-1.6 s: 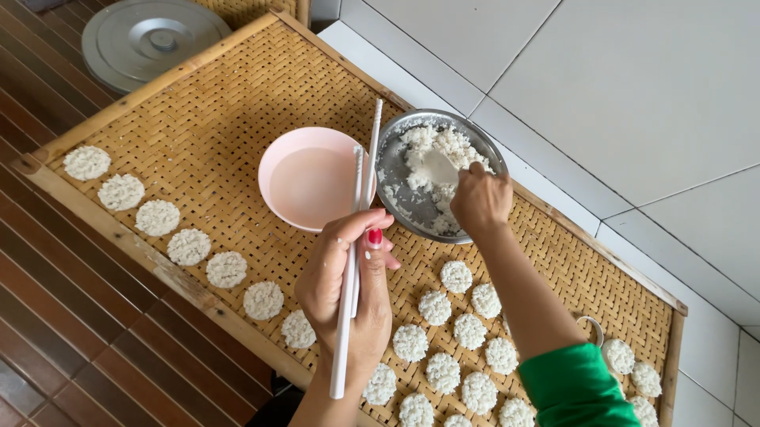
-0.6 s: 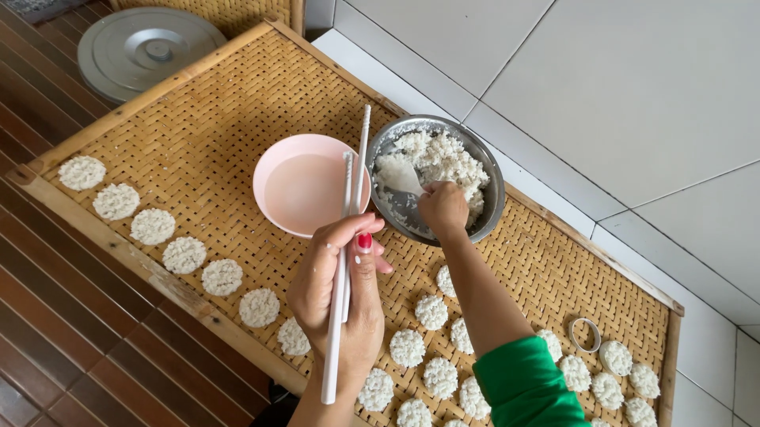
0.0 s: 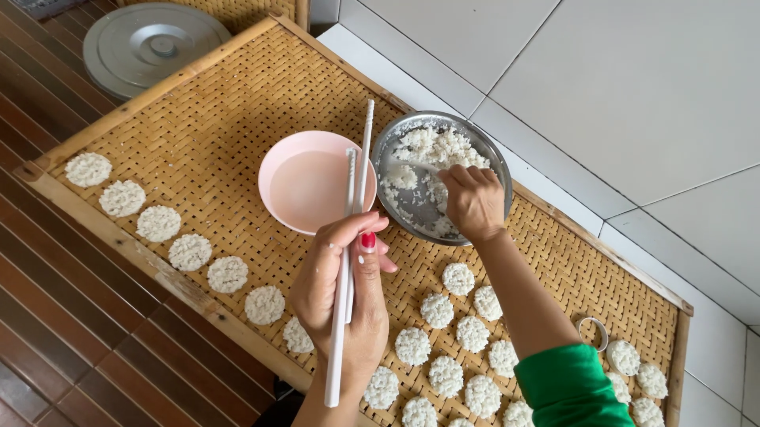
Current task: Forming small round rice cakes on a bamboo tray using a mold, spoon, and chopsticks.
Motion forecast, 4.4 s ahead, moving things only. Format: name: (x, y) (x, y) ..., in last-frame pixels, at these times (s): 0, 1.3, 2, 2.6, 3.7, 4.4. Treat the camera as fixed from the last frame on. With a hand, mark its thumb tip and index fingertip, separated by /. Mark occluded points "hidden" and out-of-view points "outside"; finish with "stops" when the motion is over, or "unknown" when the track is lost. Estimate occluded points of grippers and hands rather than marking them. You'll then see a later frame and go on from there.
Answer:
white plastic spoon: (437, 180) (430, 190) (409, 169) (419, 181) (414, 196) (596, 287)
white chopstick: (342, 278) (340, 278) (343, 280) (343, 277) (346, 274) (360, 275)
white chopstick: (360, 208) (360, 209) (360, 210) (359, 207) (363, 208) (386, 214)
spoonful of sticky rice: hidden hidden hidden hidden (397, 181) (578, 260)
left hand: (377, 242)/(373, 215) (376, 242)/(371, 215) (378, 245)/(375, 218) (377, 243)/(373, 215) (379, 241)/(377, 214) (388, 237)/(394, 222)
right hand: (449, 171)/(444, 172) (462, 205)/(446, 197) (442, 180)/(430, 172) (450, 204)/(433, 189) (440, 211)/(426, 199) (621, 314)/(609, 301)

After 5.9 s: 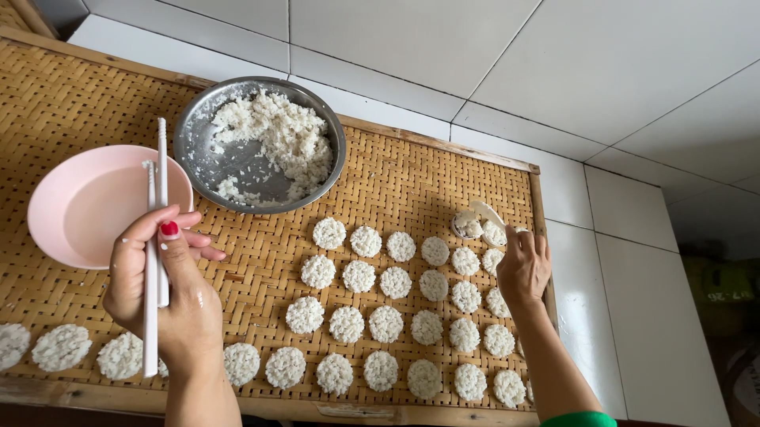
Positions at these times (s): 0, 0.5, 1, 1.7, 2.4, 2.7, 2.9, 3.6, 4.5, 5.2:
white plastic spoon: (492, 217) (461, 200) (288, 175) (310, 176) stops
white chopstick: (151, 270) (158, 277) (162, 270) (346, 285) (393, 297) (398, 295) stops
white chopstick: (163, 208) (172, 211) (188, 217) (381, 262) (538, 257) (517, 243) (521, 248) (515, 246) (511, 252) (511, 259)
left hand: (174, 226)/(170, 209) (182, 229)/(182, 210) (191, 235)/(191, 226) (380, 264)/(381, 264) (404, 283)/(408, 273) (409, 287)/(411, 271) stops
right hand: (518, 244)/(510, 226) (483, 224)/(480, 206) (309, 178)/(303, 178) (380, 268)/(381, 265) (540, 268)/(540, 256) (518, 258)/(518, 244) (521, 259)/(520, 247) (517, 261)/(516, 245) (513, 264)/(511, 251) (513, 267)/(510, 260)

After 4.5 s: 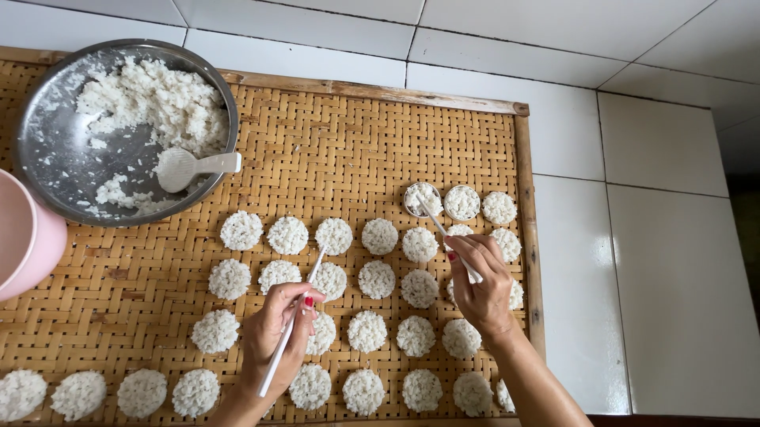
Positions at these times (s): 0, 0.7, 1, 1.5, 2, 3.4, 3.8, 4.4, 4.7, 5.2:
white chopstick: (449, 238) (451, 248) (444, 245) (458, 248) (446, 249) (456, 237) (457, 233) (465, 245) (466, 244) (459, 249)
right hand: (453, 254)/(446, 239) (454, 257)/(447, 249) (450, 258)/(443, 249) (460, 257)/(453, 251) (449, 266)/(441, 250) (459, 252)/(451, 239) (460, 248)/(453, 234) (467, 252)/(459, 248) (470, 251)/(460, 245) (460, 257)/(454, 252)

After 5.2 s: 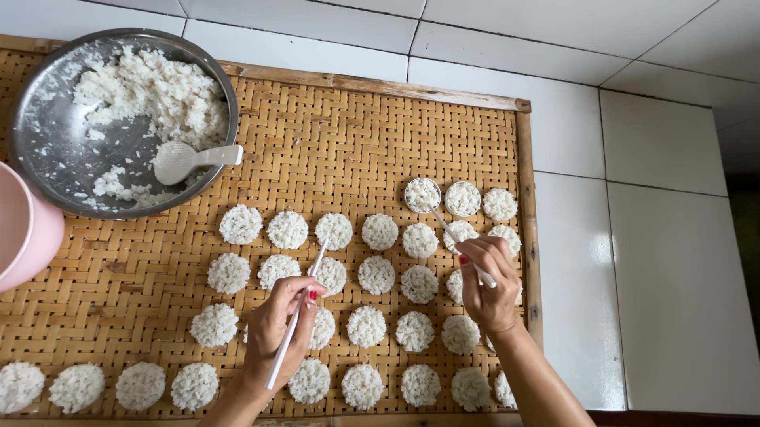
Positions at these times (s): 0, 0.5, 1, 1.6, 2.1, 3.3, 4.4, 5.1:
white chopstick: (461, 244) (451, 245) (458, 242) (461, 234) (460, 233) (443, 236) (437, 245) (443, 244)
right hand: (462, 253)/(455, 247) (454, 252)/(446, 247) (460, 250)/(452, 243) (463, 248)/(455, 237) (463, 244)/(454, 231) (446, 250)/(439, 236) (440, 261)/(429, 249) (445, 261)/(437, 249)

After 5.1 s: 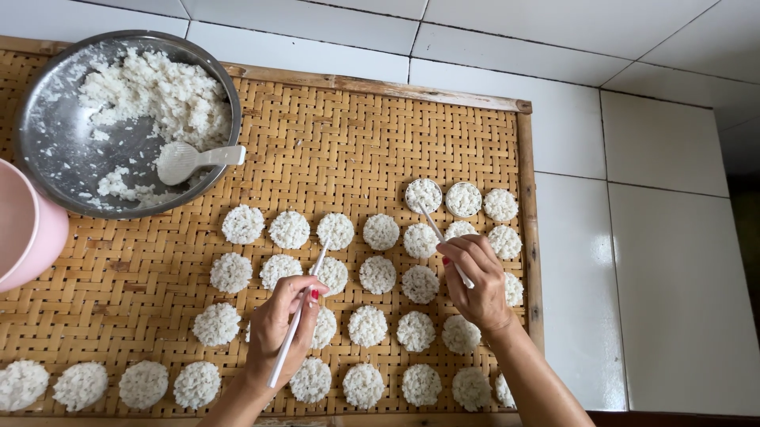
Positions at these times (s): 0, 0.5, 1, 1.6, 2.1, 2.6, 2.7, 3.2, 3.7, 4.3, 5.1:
white chopstick: (444, 243) (447, 240) (466, 239) (461, 239) (450, 231) (452, 227) (449, 225) (441, 230) (443, 232) (441, 234) (454, 245)
right hand: (446, 260)/(438, 248) (449, 255)/(441, 245) (467, 247)/(458, 240) (463, 250)/(454, 241) (452, 248)/(445, 232) (456, 247)/(447, 230) (452, 246)/(445, 227) (442, 250)/(436, 231) (444, 252)/(437, 232) (445, 253)/(435, 234) (461, 261)/(448, 251)

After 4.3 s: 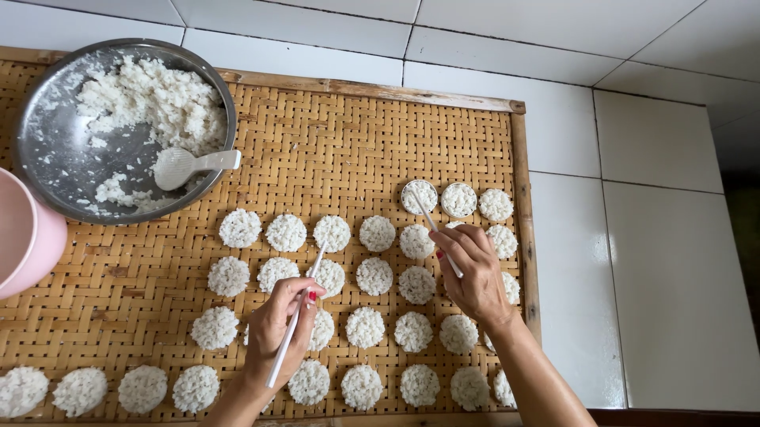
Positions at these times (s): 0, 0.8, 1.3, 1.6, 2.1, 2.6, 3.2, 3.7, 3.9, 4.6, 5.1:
white chopstick: (298, 313) (298, 313) (298, 314) (299, 313) (298, 314) (298, 312) (298, 312) (299, 313) (299, 313) (298, 314) (326, 329)
white chopstick: (437, 234) (450, 244) (462, 241) (452, 242) (461, 242) (458, 234) (450, 236) (461, 243) (460, 244) (449, 241) (346, 339)
left hand: (316, 299)/(312, 281) (315, 300)/(312, 282) (315, 300)/(312, 282) (317, 299)/(311, 281) (316, 300)/(311, 280) (317, 301)/(313, 278) (317, 300)/(312, 280) (316, 300)/(313, 280) (318, 300)/(313, 280) (317, 300)/(315, 282) (337, 316)/(349, 291)
right hand: (441, 252)/(431, 234) (457, 260)/(444, 250) (468, 254)/(453, 244) (458, 255)/(444, 244) (465, 253)/(453, 244) (463, 248)/(453, 239) (453, 253)/(444, 239) (467, 255)/(453, 245) (467, 257)/(452, 248) (453, 259)/(442, 244) (342, 371)/(339, 353)

